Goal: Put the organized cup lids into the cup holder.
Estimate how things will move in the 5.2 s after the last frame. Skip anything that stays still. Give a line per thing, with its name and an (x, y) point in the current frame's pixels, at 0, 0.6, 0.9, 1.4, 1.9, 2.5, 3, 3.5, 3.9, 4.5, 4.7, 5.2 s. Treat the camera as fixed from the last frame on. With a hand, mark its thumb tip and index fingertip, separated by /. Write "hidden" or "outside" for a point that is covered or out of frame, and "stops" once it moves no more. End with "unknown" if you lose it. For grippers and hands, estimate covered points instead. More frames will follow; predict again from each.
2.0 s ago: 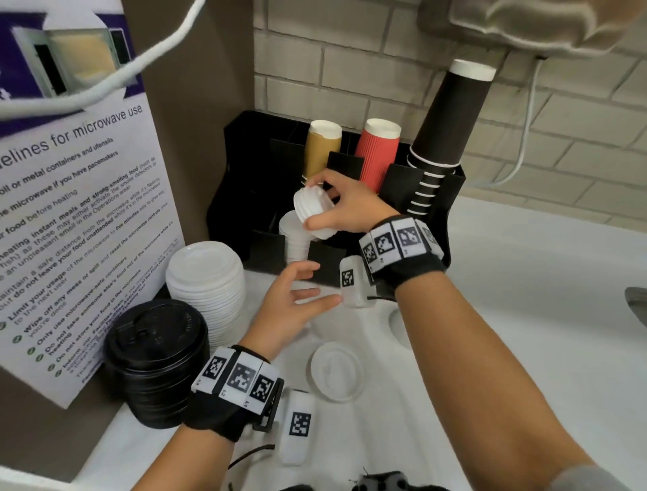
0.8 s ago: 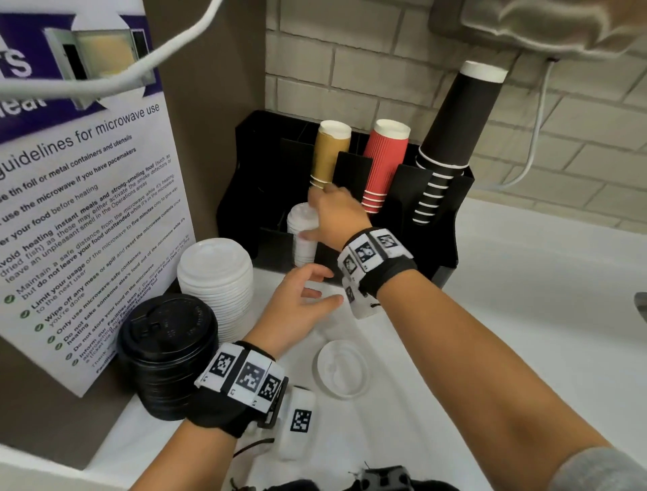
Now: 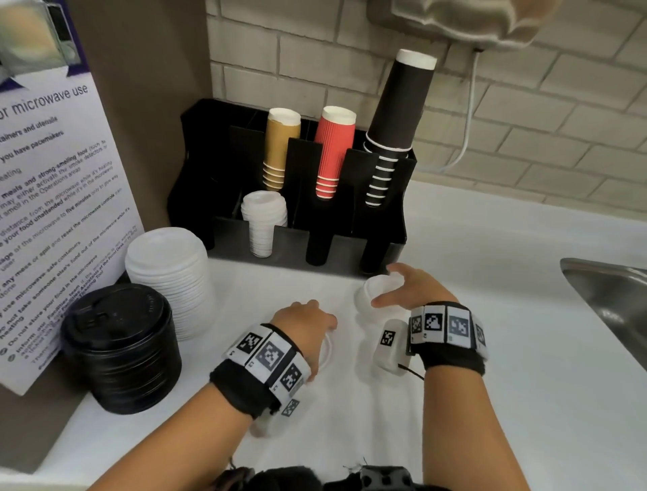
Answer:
single white lid: (322, 349) (308, 277) (317, 274) (323, 260) (314, 251) hidden hidden hidden hidden hidden hidden hidden
small bunch of white lids: (383, 290) (386, 281) (369, 257) (332, 259) (322, 249) (260, 186) (255, 184) (253, 199) (252, 203) stops
left hand: (309, 378)/(331, 328) (321, 297)/(311, 245) (328, 300)/(318, 242) (338, 289)/(322, 225) (328, 280)/(309, 219) (300, 279)/(298, 262) (299, 282)/(298, 266) (295, 279)/(293, 263) (292, 277)/(291, 262) (297, 278)/(294, 264) (295, 277)/(291, 262) (286, 274)/(284, 259)
right hand: (374, 305)/(387, 267) (374, 299)/(390, 266) (358, 269)/(362, 226) (331, 283)/(323, 234) (312, 267)/(313, 227) (265, 208)/(257, 173) (257, 207)/(256, 171) (262, 216)/(254, 185) (262, 216)/(257, 191) (260, 227)/(256, 189) (250, 215)/(248, 185) (262, 215)/(253, 191)

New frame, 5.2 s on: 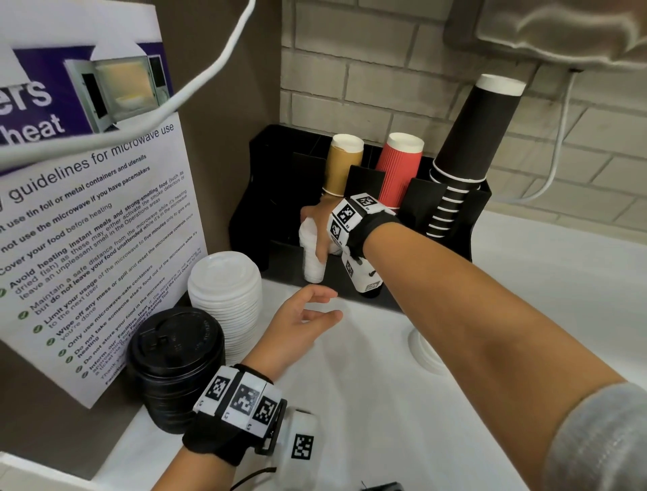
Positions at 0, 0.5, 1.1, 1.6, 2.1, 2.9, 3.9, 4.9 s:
small bunch of white lids: (425, 350) (425, 350) (425, 350) (426, 343) (428, 337) (392, 310) (341, 212) (311, 223)
left hand: (339, 309)/(338, 292) (337, 309)/(335, 293) (337, 308)/(336, 292) (346, 298)/(347, 282) (358, 305)/(360, 289) (392, 341)/(380, 274) (345, 300)/(335, 271) (340, 303)/(337, 284)
right hand: (318, 240)/(310, 215) (306, 273)/(308, 223) (315, 260)/(307, 215) (423, 283)/(436, 274) (421, 362)/(424, 321) (383, 322)/(379, 273) (329, 234)/(341, 187) (319, 247)/(310, 201)

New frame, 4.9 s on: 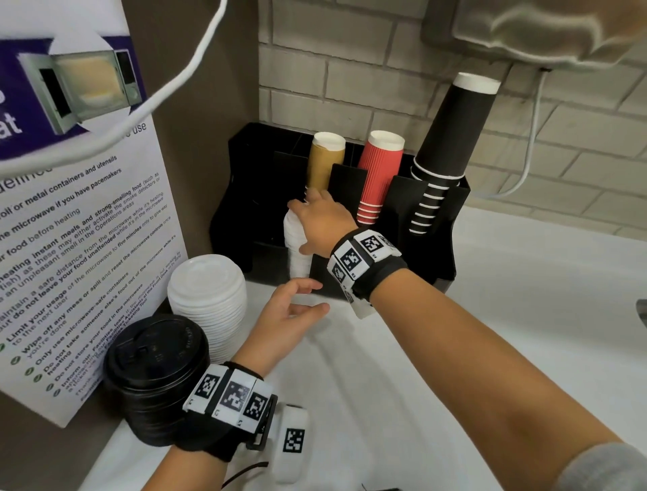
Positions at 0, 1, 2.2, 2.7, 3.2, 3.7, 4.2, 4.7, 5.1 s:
small bunch of white lids: (294, 223) (308, 219) hidden hidden hidden hidden hidden hidden hidden
small white lid: hidden (413, 345) (302, 212) (297, 215) (306, 209) stops
tall stack of black lids: (156, 378) (156, 378) (156, 378) (170, 380) (185, 383) (260, 390) (322, 332) (307, 323) (307, 323)
left hand: (326, 303)/(323, 283) (343, 307)/(343, 289) (344, 313)/(345, 298) (317, 307)/(295, 302) (200, 404)/(169, 323) (269, 415)/(261, 333) (331, 351)/(336, 276) (281, 243)/(286, 227) (268, 250)/(273, 237)
right hand: (303, 247)/(292, 201) (414, 372)/(406, 324) (296, 224)/(300, 204) (295, 249)/(304, 228) (251, 422)/(241, 390) (281, 426)/(267, 367) (323, 356)/(321, 296) (309, 315)/(304, 248) (301, 320)/(287, 259)

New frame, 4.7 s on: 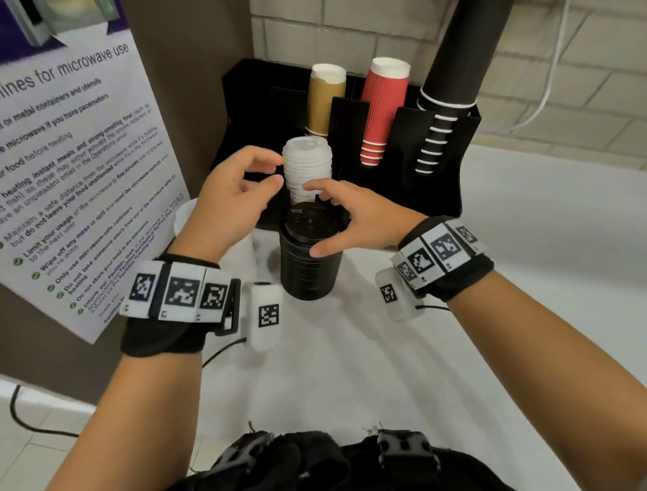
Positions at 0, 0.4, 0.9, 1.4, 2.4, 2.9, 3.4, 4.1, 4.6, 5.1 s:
small bunch of black lids: (310, 222) (308, 224) (309, 212) (307, 172) (359, 223) (358, 225) hidden hidden hidden hidden
small bunch of black lids: hidden hidden hidden hidden (309, 225) (309, 225) (305, 227) (324, 176) (325, 164) (370, 137)
left hand: (280, 175)/(284, 159) (267, 183)/(271, 168) (274, 180)/(271, 159) (320, 216)/(283, 127) (301, 190)/(296, 159) (292, 188)/(287, 159) (276, 180)/(271, 155) (308, 197)/(286, 141) (338, 219)/(314, 138) (307, 164)/(285, 125)
right hand: (312, 249)/(305, 185) (305, 254)/(289, 198) (303, 238)/(290, 182) (306, 187)/(293, 133) (361, 230)/(358, 188) (363, 212)/(361, 205) (297, 258)/(304, 209) (307, 203)/(322, 160) (323, 200)/(322, 143) (355, 159)/(376, 112)

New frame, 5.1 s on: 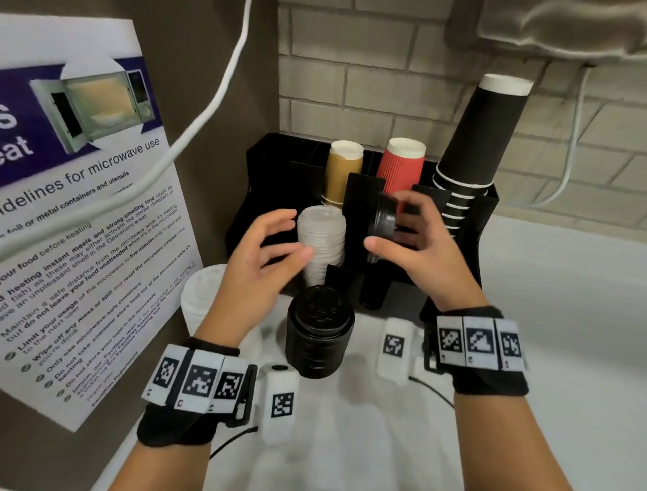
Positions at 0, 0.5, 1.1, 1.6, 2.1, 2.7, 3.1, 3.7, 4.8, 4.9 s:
small bunch of black lids: (382, 230) (369, 275) (368, 286) (367, 286) (369, 280) hidden hidden hidden hidden hidden
small bunch of black lids: (320, 310) (320, 310) (320, 310) (320, 310) (313, 312) (338, 268) (338, 275) (370, 245) (369, 277) (369, 278)
left hand: (317, 251)/(298, 210) (301, 249)/(298, 224) (297, 252)/(297, 227) (298, 253)/(298, 229) (294, 253)/(292, 229) (324, 294)/(313, 227) (342, 317)/(330, 232) (329, 279)/(309, 216) (302, 261)/(302, 234) (303, 261)/(303, 234)
right hand: (366, 244)/(389, 197) (373, 298)/(361, 250) (370, 304)/(359, 261) (370, 303)/(359, 270) (306, 348)/(297, 276) (323, 291)/(333, 232) (334, 297)/(337, 230) (359, 260)/(367, 204) (368, 304)/(364, 258) (366, 302)/(365, 262)

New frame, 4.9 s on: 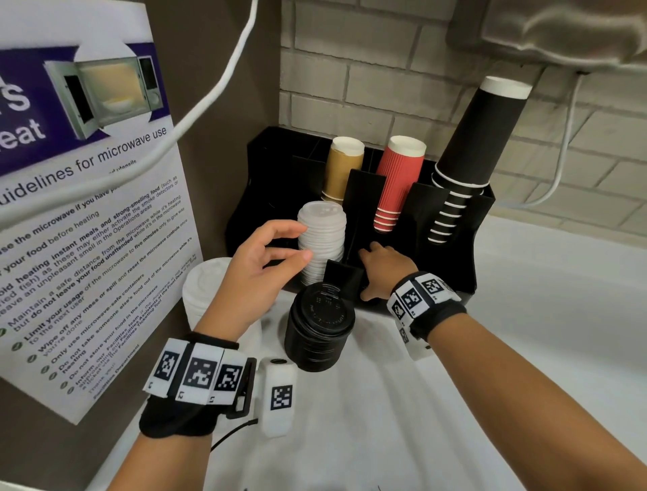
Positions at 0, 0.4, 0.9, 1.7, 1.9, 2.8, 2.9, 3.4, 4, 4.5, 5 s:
small bunch of black lids: (322, 309) (322, 309) (318, 306) (346, 260) (346, 265) (392, 229) (385, 240) (369, 269) (369, 269) (369, 269) hidden
small bunch of black lids: hidden hidden hidden hidden hidden (321, 312) (321, 312) (321, 312) (321, 312) (312, 311) (344, 264)
left hand: (309, 255)/(308, 228) (312, 256)/(311, 231) (305, 250)/(303, 227) (347, 307)/(334, 219) (348, 312)/(336, 224) (319, 257)/(297, 208) (310, 246)/(297, 210) (309, 246)/(305, 218) (307, 244)/(304, 217) (302, 245)/(301, 220) (341, 304)/(332, 222)
right hand: (363, 297)/(362, 258) (364, 297)/(357, 255) (308, 336)/(310, 268) (331, 278)/(339, 234) (331, 284)/(336, 236) (370, 247)/(389, 203) (372, 264)/(382, 217) (375, 297)/(357, 249) (329, 278)/(325, 248) (307, 349)/(303, 277) (332, 288)/(341, 228)

